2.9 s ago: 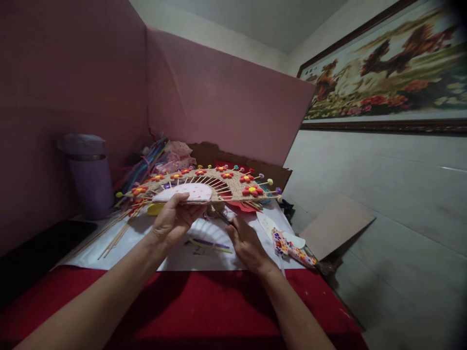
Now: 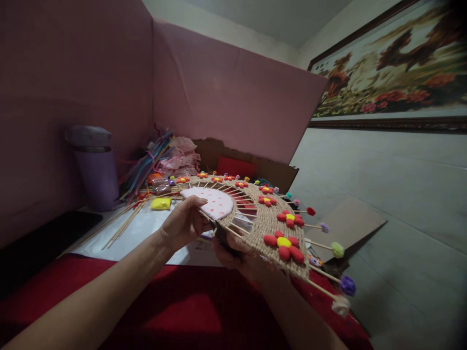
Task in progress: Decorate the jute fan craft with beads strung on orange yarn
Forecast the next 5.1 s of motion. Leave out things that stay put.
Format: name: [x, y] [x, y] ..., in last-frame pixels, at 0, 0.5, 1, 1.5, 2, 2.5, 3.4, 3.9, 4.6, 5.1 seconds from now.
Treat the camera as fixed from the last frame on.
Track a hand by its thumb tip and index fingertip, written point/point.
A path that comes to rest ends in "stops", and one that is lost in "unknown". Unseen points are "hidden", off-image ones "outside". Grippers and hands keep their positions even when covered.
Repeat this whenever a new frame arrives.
jute fan with red flowers: [232, 199] [231, 199] [229, 198] [225, 197] [219, 192] [213, 186] [217, 167] [198, 177] [200, 184] [202, 196]
small black snips: hidden hidden [223, 233] [215, 234] hidden hidden [237, 219] [237, 219] [237, 219] hidden
left hand: [207, 203]/[215, 201] [207, 204]/[215, 200] [206, 203]/[214, 199] [205, 201]/[212, 197] [201, 197]/[209, 191] [200, 195]/[205, 190] [216, 183]/[219, 180] [207, 196]/[210, 193] [205, 203]/[208, 198] [207, 214]/[206, 214]

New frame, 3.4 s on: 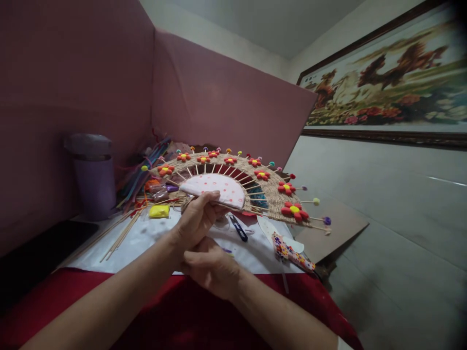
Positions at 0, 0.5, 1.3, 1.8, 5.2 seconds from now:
jute fan with red flowers: [223, 180] [203, 188] [203, 195] [203, 207] [203, 210]
ball of orange yarn: [153, 185] [153, 185] [153, 185] [153, 185] [139, 233]
left hand: [220, 194]/[222, 191] [210, 205]/[213, 202] [207, 211]/[209, 207] [208, 222]/[207, 222] [138, 243]/[157, 228]
right hand: [184, 258]/[177, 239] [163, 264]/[158, 251] [171, 264]/[175, 301] [149, 289]/[152, 298] [230, 207]/[226, 225]

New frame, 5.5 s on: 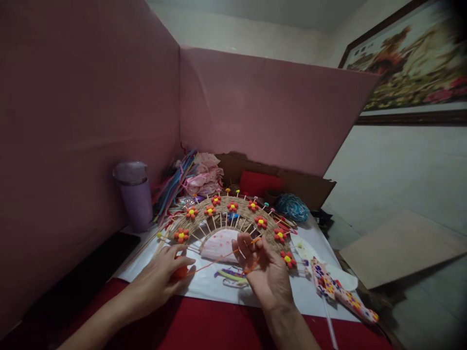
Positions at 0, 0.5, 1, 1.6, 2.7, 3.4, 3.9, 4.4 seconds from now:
ball of orange yarn: [179, 269] [176, 264] [172, 256] stops
left hand: [188, 271]/[197, 264] [210, 259]/[213, 252] [229, 232]/[228, 242] [218, 232]/[218, 240] [226, 248]/[223, 254] [224, 249]/[221, 261] [224, 247]/[217, 264] [224, 244]/[216, 261]
right hand: [264, 233]/[264, 246] [269, 232]/[243, 243] [231, 246]/[228, 273] [243, 247]/[237, 241] [226, 254]/[226, 265] [226, 258]/[225, 267] stops

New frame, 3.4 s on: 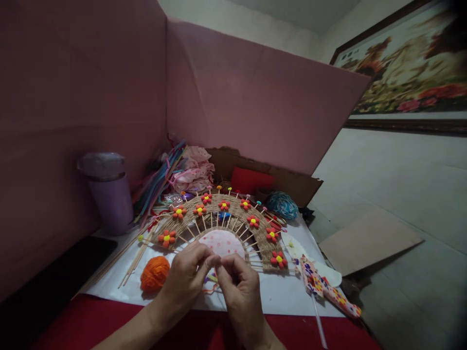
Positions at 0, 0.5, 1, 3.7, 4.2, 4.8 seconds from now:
small brown cup of beads: hidden hidden hidden [203, 226] [192, 270] [186, 270]
left hand: [216, 256]/[213, 269] [216, 254]/[208, 274] [216, 250]/[207, 270] [196, 237]/[192, 246] [179, 281]/[184, 289] [182, 283]/[195, 276]
right hand: [219, 265]/[216, 275] [217, 268]/[213, 274] [219, 267]/[215, 272] [229, 256]/[226, 259] [232, 253]/[231, 256] [237, 265]/[234, 266]

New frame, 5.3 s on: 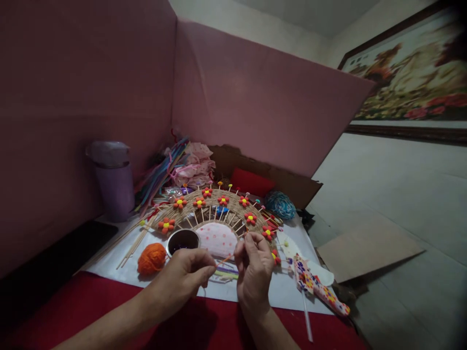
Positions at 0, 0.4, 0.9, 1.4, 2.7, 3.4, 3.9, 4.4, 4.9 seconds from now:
left hand: [220, 266]/[216, 277] [214, 248]/[207, 257] [212, 219]/[217, 225] [211, 220]/[205, 214] [185, 208]/[187, 199] [178, 215]/[182, 203] [180, 216]/[184, 205] [197, 231]/[200, 219] [203, 235]/[205, 225]
right hand: [249, 234]/[246, 240] [241, 235]/[239, 241] [223, 240]/[222, 248] [216, 246]/[215, 257] [233, 236]/[231, 243] [252, 245]/[241, 243] [247, 245]/[246, 247] [193, 282]/[197, 245] [205, 261]/[205, 279]

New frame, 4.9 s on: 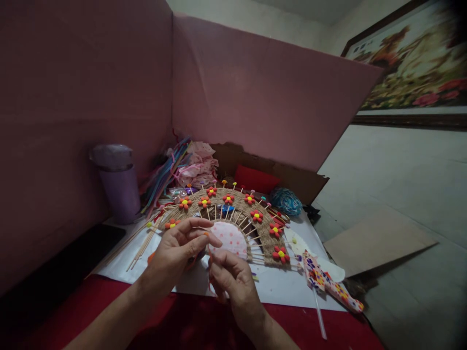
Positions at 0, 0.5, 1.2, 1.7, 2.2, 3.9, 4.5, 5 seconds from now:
left hand: [211, 236]/[212, 226] [212, 248]/[217, 240] [212, 241]/[213, 234] [208, 246]/[215, 241] [225, 286]/[233, 289] [197, 251]/[201, 244] [188, 244]/[193, 254] [195, 248]/[197, 248]
right hand: [214, 262]/[215, 279] [255, 232]/[254, 246] [249, 239]/[243, 237] [250, 236]/[249, 253] [266, 230]/[252, 253] [224, 252]/[222, 259] stops

